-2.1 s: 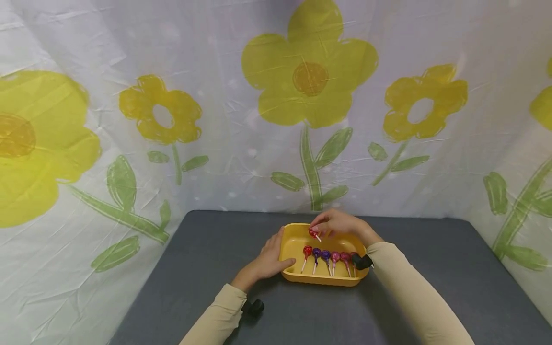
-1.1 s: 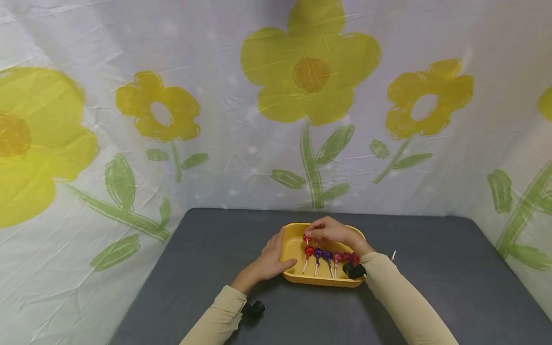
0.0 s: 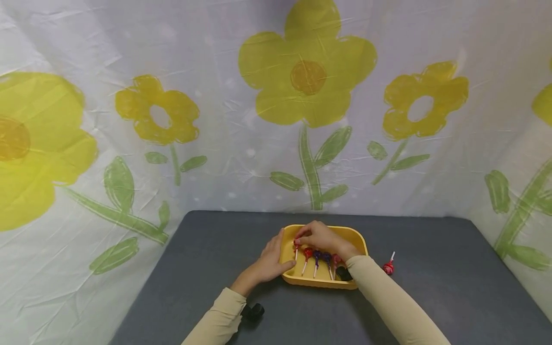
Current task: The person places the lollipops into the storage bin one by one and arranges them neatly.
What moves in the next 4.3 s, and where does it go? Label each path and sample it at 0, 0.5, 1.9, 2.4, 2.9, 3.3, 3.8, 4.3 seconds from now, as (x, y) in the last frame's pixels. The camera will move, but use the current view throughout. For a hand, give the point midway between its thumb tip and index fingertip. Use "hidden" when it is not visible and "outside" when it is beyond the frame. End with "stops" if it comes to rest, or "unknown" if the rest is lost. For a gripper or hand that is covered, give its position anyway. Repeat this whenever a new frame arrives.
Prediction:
right hand: (290, 240) (290, 243) (292, 245) (297, 238) (317, 228) (337, 228) (349, 231) (358, 231)

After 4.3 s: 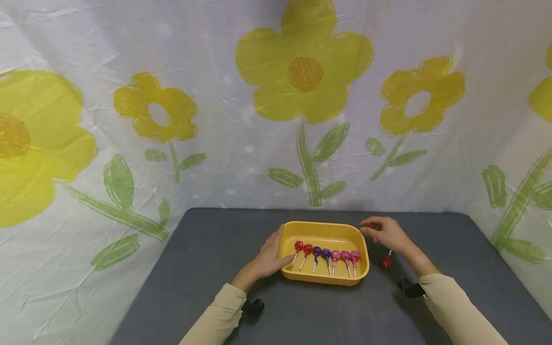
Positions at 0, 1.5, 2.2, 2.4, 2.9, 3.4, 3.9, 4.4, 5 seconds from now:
red lollipop: (387, 260) (387, 260) (387, 263) (386, 262) (386, 260) (387, 263) (383, 260) (373, 240) (349, 222)
right hand: (356, 227) (372, 250) (377, 260) (377, 261) (372, 256) (374, 256) (373, 253) (363, 236) (340, 218)

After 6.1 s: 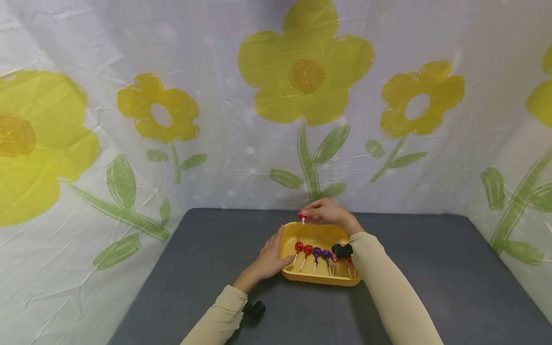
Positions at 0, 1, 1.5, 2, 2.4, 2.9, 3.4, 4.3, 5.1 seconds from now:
red lollipop: (302, 217) (289, 239) (289, 242) (290, 244) stops
right hand: (297, 213) (283, 236) (284, 236) (284, 238) (285, 239) (285, 241) (285, 241) (283, 245) (290, 246)

